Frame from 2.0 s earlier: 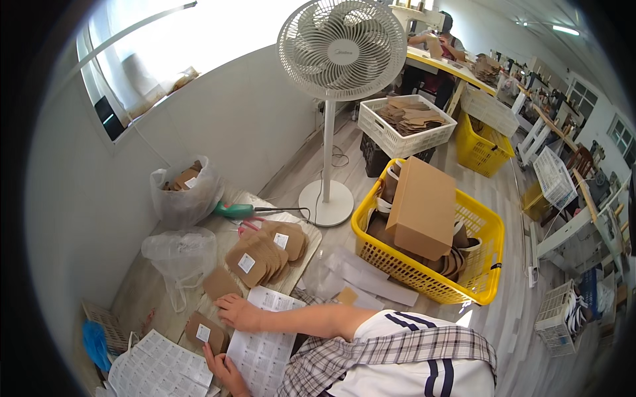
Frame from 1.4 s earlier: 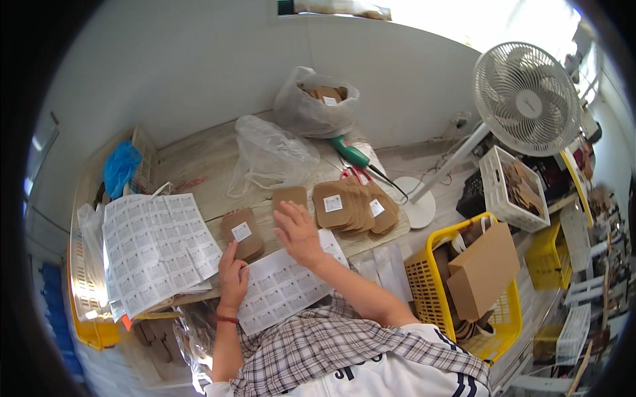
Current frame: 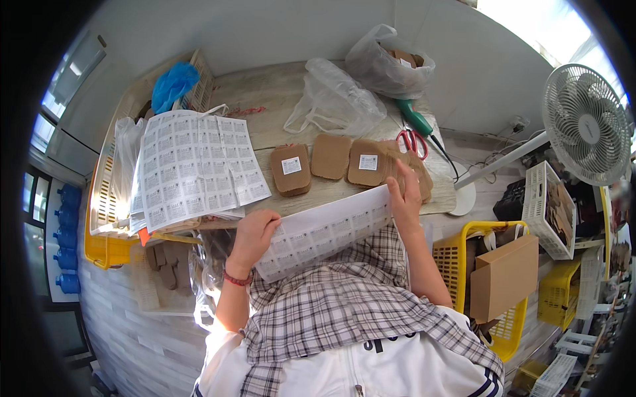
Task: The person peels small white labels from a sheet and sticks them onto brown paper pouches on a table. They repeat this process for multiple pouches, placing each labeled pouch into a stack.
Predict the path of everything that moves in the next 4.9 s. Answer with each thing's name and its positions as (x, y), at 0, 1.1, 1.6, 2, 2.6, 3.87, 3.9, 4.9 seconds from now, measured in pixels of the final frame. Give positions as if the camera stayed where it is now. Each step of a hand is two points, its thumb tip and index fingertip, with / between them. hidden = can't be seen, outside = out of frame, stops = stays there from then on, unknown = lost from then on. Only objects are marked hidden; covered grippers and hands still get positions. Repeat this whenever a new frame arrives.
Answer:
white label sheet: (323, 232) (334, 227) (313, 94) (261, 68) (278, 98) stops
small stack of brown pouches: (417, 181) (417, 181) (417, 181) (417, 181) (417, 181) (417, 181) (417, 181) (404, 182)
brown paper pouch: (423, 182) (423, 182) (423, 182) (423, 182) (423, 182) (423, 182) (423, 182) (405, 179)
left hand: (276, 223)/(275, 219) (265, 204)/(268, 191) (219, 146)/(226, 139) (252, 118)/(244, 113) (250, 124)/(261, 123) (248, 130)/(255, 129) (249, 130)/(256, 128) (381, 207)/(388, 179)
right hand: (386, 179)/(399, 161) (416, 198)/(411, 204) (387, 218)/(375, 219) (358, 221)/(360, 218) (361, 222)/(363, 221) (359, 221)/(361, 219) (360, 221)/(362, 219) (401, 187)/(417, 176)

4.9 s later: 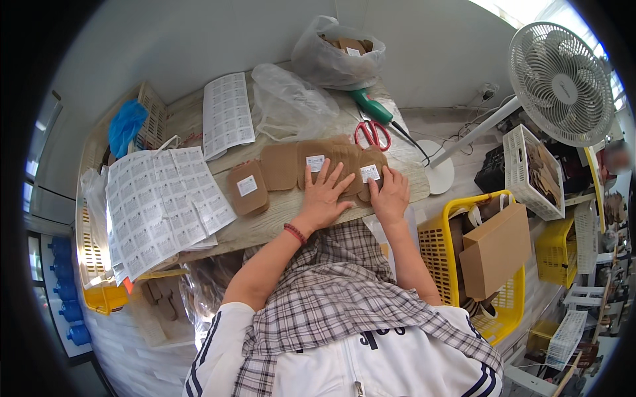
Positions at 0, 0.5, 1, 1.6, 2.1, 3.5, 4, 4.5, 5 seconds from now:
fanned stack of brown pouches: (326, 166) (289, 159) stops
small white label: (370, 173) (370, 173) (361, 178) (360, 179) (360, 183) (377, 175) (382, 171) (365, 173) (365, 172)
left hand: (352, 206)/(354, 176) (339, 185)/(339, 168) (364, 191)/(364, 166) (363, 191)/(364, 166) (363, 192)/(363, 167) (354, 190)/(357, 183) (351, 199)/(359, 187) stops
right hand: (370, 181)/(384, 166) (375, 180)/(379, 174) (368, 174)/(372, 172) (367, 177)/(371, 176) (369, 186)/(374, 185) (386, 172)/(387, 169) (388, 168)/(390, 165) (373, 168)/(374, 165) (373, 167)/(374, 164)

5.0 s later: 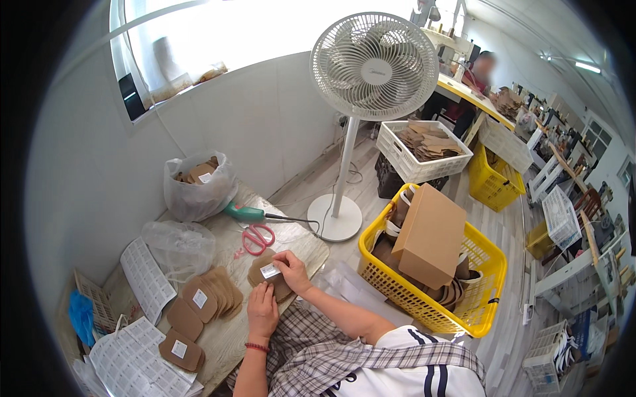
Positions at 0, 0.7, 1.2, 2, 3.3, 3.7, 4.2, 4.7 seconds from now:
small white label: (270, 270) (270, 270) (270, 273) (270, 271) (270, 270) (281, 254) (277, 269) (277, 271)
right hand: (275, 261)/(274, 258) (274, 262)/(274, 258) (274, 263)/(274, 259) (275, 262)/(275, 258) (275, 262)/(275, 258) (288, 246)/(288, 244) (279, 259)/(279, 256) (280, 261)/(280, 258)

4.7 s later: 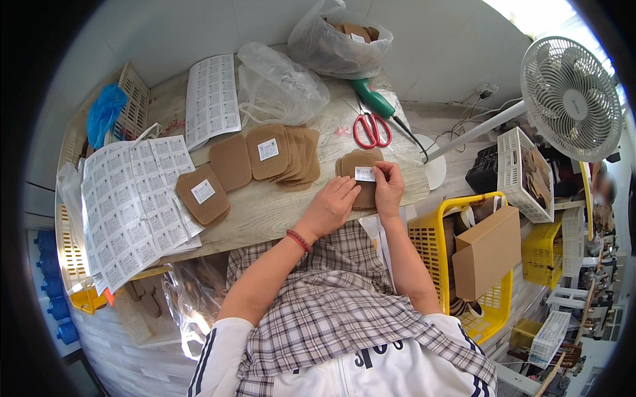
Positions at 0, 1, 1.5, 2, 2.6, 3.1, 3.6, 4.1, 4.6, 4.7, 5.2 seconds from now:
small stack of brown pouches: (360, 179) (360, 179) (359, 179) (359, 179) (360, 179) (360, 179) (359, 179) (360, 179) (356, 183) (354, 185) (348, 189)
brown paper pouch: (361, 179) (361, 179) (361, 178) (362, 178) (362, 177) (362, 178) (361, 178) (363, 177) (362, 177) (364, 173) (398, 171)
small white label: (365, 174) (364, 174) (366, 173) (364, 173) (365, 173) (365, 175) (361, 175) (364, 174) (364, 173) (367, 169) (398, 168)
left hand: (350, 202)/(358, 188) (350, 201)/(358, 187) (351, 201)/(358, 187) (351, 200)/(357, 187) (350, 201)/(360, 178) (351, 201)/(360, 183) (350, 201)/(358, 184) (350, 199)/(357, 186) (348, 195)/(351, 185) (344, 194)/(345, 186) (346, 208)/(348, 199)
right hand: (375, 167)/(377, 165) (375, 169)/(376, 165) (375, 167)/(377, 165) (374, 167)/(376, 164) (374, 167)/(376, 165) (373, 167)/(376, 164) (372, 168)/(380, 159) (376, 164)/(378, 162) (377, 161)/(380, 161) (383, 159)/(384, 159) (397, 162)/(399, 155)

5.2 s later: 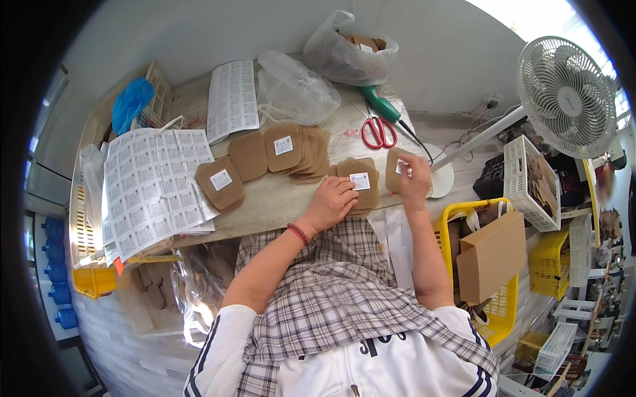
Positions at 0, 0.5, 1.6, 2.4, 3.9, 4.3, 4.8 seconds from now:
brown paper pouch: (358, 184) (354, 190) (354, 189) (353, 189) (353, 188) (355, 187) (400, 175)
small white label: (360, 181) (355, 186) (376, 177) (357, 182) (354, 185) (357, 183) (403, 172)
left hand: (354, 204)/(355, 195) (353, 200)/(356, 174) (347, 200)/(350, 188) (347, 202)/(349, 194) (345, 203)/(351, 191) (345, 201)/(350, 189) (346, 203)/(343, 195)
right hand: (402, 163)/(403, 156) (362, 183)/(367, 180) (386, 175)/(388, 177) (367, 177)/(370, 176) (367, 176)/(370, 168) (370, 172)/(373, 169) (420, 161)/(424, 159)

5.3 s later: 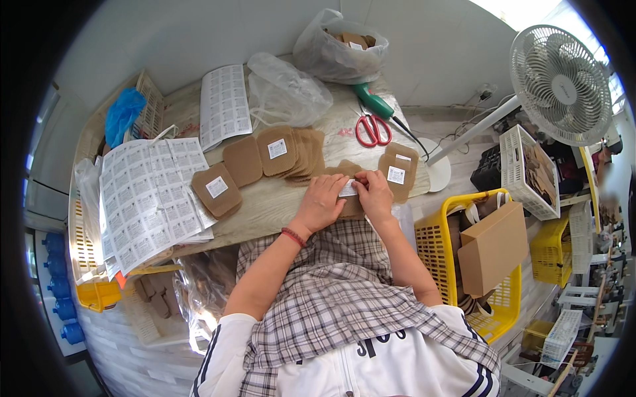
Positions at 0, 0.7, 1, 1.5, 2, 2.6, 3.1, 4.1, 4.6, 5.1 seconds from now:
brown paper pouch: (348, 191) (350, 190) (351, 191) (349, 191) (348, 191) (348, 191) (347, 192) (346, 190) (348, 189) (371, 175)
small white label: (348, 189) (347, 189) (346, 197) (352, 183) (349, 183) (348, 185) (348, 186) (345, 186) (349, 185) (374, 172)
left hand: (342, 202)/(348, 179) (342, 202)/(348, 177) (341, 201)/(346, 177) (340, 205)/(344, 195) (340, 205)/(343, 197) (339, 206)/(340, 196) (339, 206)/(340, 196) (337, 206)/(347, 191) (337, 206)/(347, 190) (332, 200)/(337, 188)
right hand: (354, 183)/(358, 179) (351, 183)/(357, 180) (358, 198)/(360, 198) (359, 177)/(363, 176) (355, 177)/(360, 177) (355, 178)/(360, 178) (354, 179)/(359, 178) (355, 181)/(361, 171) (360, 177)/(364, 170) (392, 167)/(400, 158)

